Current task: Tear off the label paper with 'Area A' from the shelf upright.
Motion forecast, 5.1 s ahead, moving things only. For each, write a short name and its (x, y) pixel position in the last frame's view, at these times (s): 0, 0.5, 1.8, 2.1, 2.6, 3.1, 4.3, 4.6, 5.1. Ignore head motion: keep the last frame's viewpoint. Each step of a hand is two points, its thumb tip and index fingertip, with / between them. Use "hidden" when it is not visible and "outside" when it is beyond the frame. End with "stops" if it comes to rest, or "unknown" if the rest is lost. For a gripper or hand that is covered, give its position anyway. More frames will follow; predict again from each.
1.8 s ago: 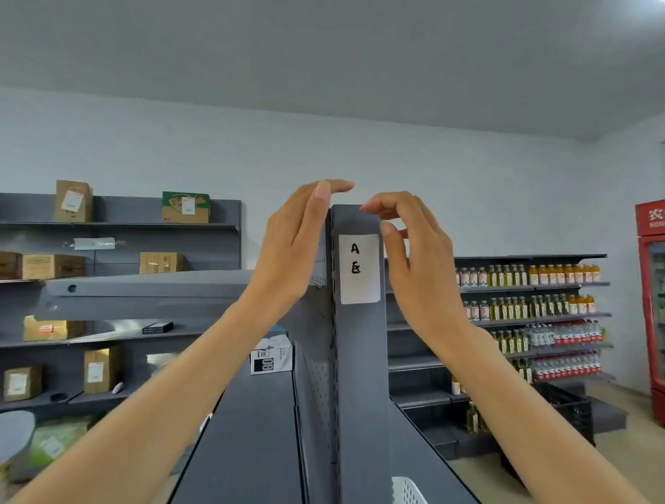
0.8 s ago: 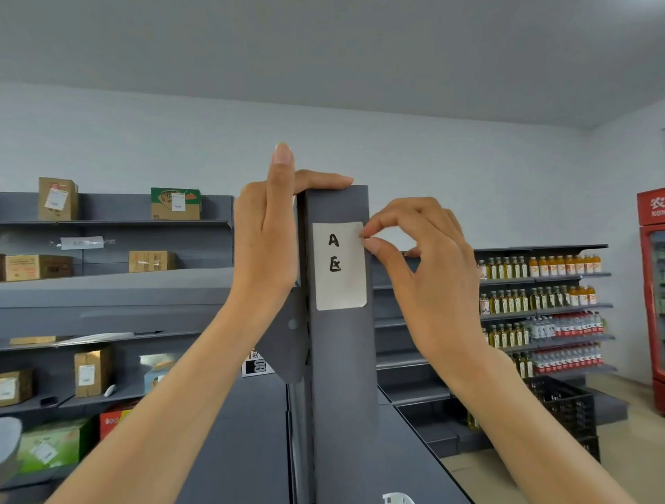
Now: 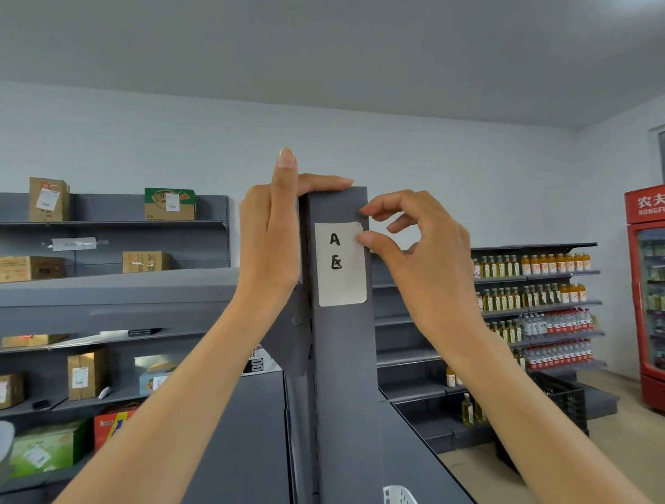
white paper label marked A: (341, 264) (340, 266) (334, 283) (334, 290) (336, 300) (336, 314) (370, 437) outside outside
left hand: (279, 158)/(346, 184) (279, 159)/(344, 185) (281, 162)/(346, 189) (281, 163)/(345, 189) (285, 165)/(345, 189) (285, 172)/(345, 190) (308, 286)/(364, 292) outside/(370, 494) outside
right hand: (359, 230)/(364, 213) (356, 233)/(358, 241) (351, 301)/(355, 305) (352, 308)/(356, 312) (354, 317)/(357, 324) (355, 334)/(356, 343) (397, 447)/(393, 457) outside outside

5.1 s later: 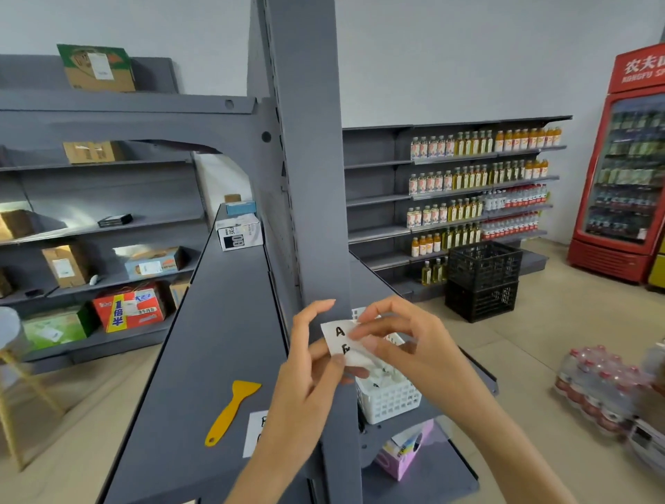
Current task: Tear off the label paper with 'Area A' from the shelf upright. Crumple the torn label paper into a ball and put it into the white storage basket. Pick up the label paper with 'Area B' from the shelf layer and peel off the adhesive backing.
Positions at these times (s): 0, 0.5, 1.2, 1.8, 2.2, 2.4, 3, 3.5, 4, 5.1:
white paper label marked A: (345, 344) (409, 339) (437, 316) (431, 317) hidden hidden hidden hidden hidden hidden
white paper label marked B: (255, 433) (255, 433) (255, 433) (255, 433) (255, 433) (255, 433) (255, 433) (255, 433) (255, 433) (224, 392)
left hand: (339, 350)/(338, 302) (411, 350)/(399, 301) (431, 328)/(430, 289) (430, 320)/(433, 324) (416, 328)/(401, 305) (413, 340)/(416, 337) (342, 359)/(365, 360) (277, 374)/(294, 373) (252, 412)/(251, 402) (233, 364)/(228, 363)
right hand: (361, 338)/(361, 325) (418, 336)/(408, 322) (446, 309)/(436, 310) (421, 317)/(431, 316) (399, 330)/(392, 326) (395, 337)/(378, 326) (379, 335)/(372, 319) (316, 348)/(289, 337) (279, 404)/(271, 388) (240, 373)/(241, 357)

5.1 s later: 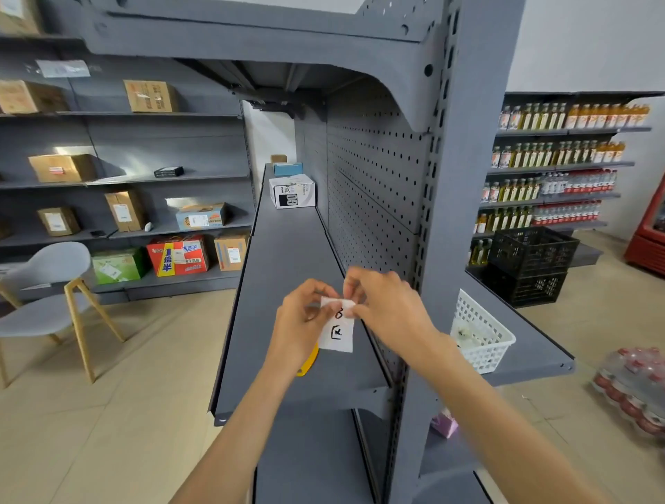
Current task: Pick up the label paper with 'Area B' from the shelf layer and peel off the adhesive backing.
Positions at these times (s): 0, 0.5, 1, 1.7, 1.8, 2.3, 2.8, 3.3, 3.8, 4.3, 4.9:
white paper label marked B: (337, 325) (397, 246) (540, 213) (592, 213) (594, 214) (590, 201) (592, 202) (594, 204) (589, 207) (592, 214) (582, 218)
left hand: (336, 304)/(336, 301) (391, 215)/(396, 207) (497, 179)/(506, 186) (528, 200)/(538, 207) (532, 201)/(539, 210) (541, 178)/(543, 197) (576, 185)/(576, 187) (570, 181)/(567, 201) (558, 196)/(554, 213) (561, 195)/(552, 213) (559, 202)/(543, 212)
right hand: (345, 312)/(349, 298) (403, 221)/(412, 204) (517, 187)/(523, 171) (550, 189)/(551, 164) (550, 191)/(554, 166) (566, 175)/(562, 196) (568, 184)/(574, 200) (555, 197)/(562, 212) (555, 200)/(561, 213) (564, 196)/(567, 211) (552, 203)/(556, 216)

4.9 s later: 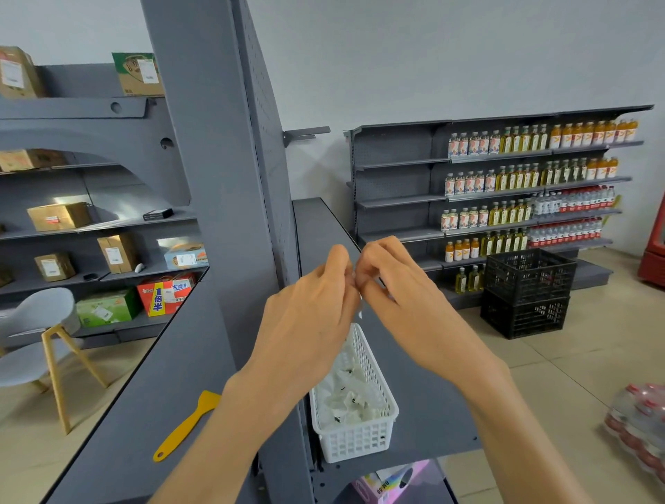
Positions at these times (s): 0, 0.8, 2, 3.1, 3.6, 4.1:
white paper label marked B: (359, 296) (369, 290) (374, 280) (402, 274) (425, 268) (396, 282)
translucent white backing paper: hidden hidden (358, 265) (361, 307) (365, 353) hidden
left hand: (357, 272)/(344, 283) (360, 269)/(357, 286) (363, 259)/(355, 260) (341, 309)/(350, 273) (331, 355)/(363, 318) (389, 326)/(377, 262)
right hand: (358, 272)/(361, 286) (366, 274)/(370, 293) (387, 274)/(383, 282) (433, 268)/(430, 281) (457, 266)/(448, 273) (424, 282)/(416, 288)

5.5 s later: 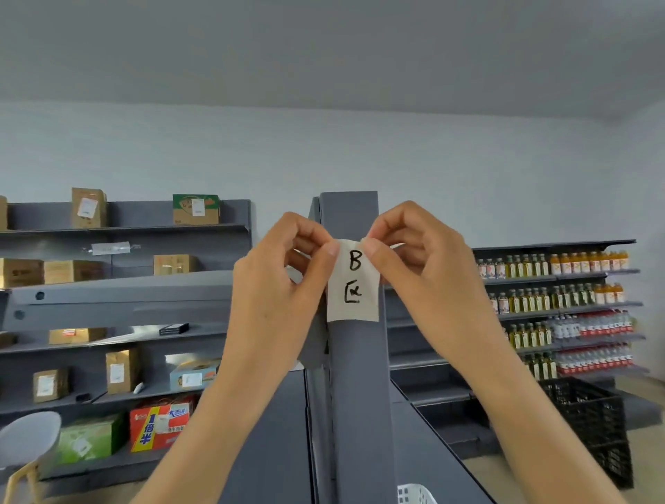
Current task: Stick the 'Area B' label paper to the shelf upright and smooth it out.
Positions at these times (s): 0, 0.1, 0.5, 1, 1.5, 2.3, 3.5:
white paper label marked B: (352, 281) (351, 264) (354, 249) (348, 250) (346, 250) (347, 255) (347, 255)
left hand: (336, 240)/(331, 247) (336, 227)/(331, 234) (337, 215)/(327, 223) (339, 212)/(311, 198) (339, 268)/(317, 229) (346, 280)/(348, 215) (345, 291)/(322, 231)
right hand: (364, 241)/(371, 245) (362, 223)/(367, 229) (356, 209)/(361, 211) (348, 212)/(360, 205) (342, 281)/(365, 217) (336, 281)/(359, 210) (345, 297)/(379, 228)

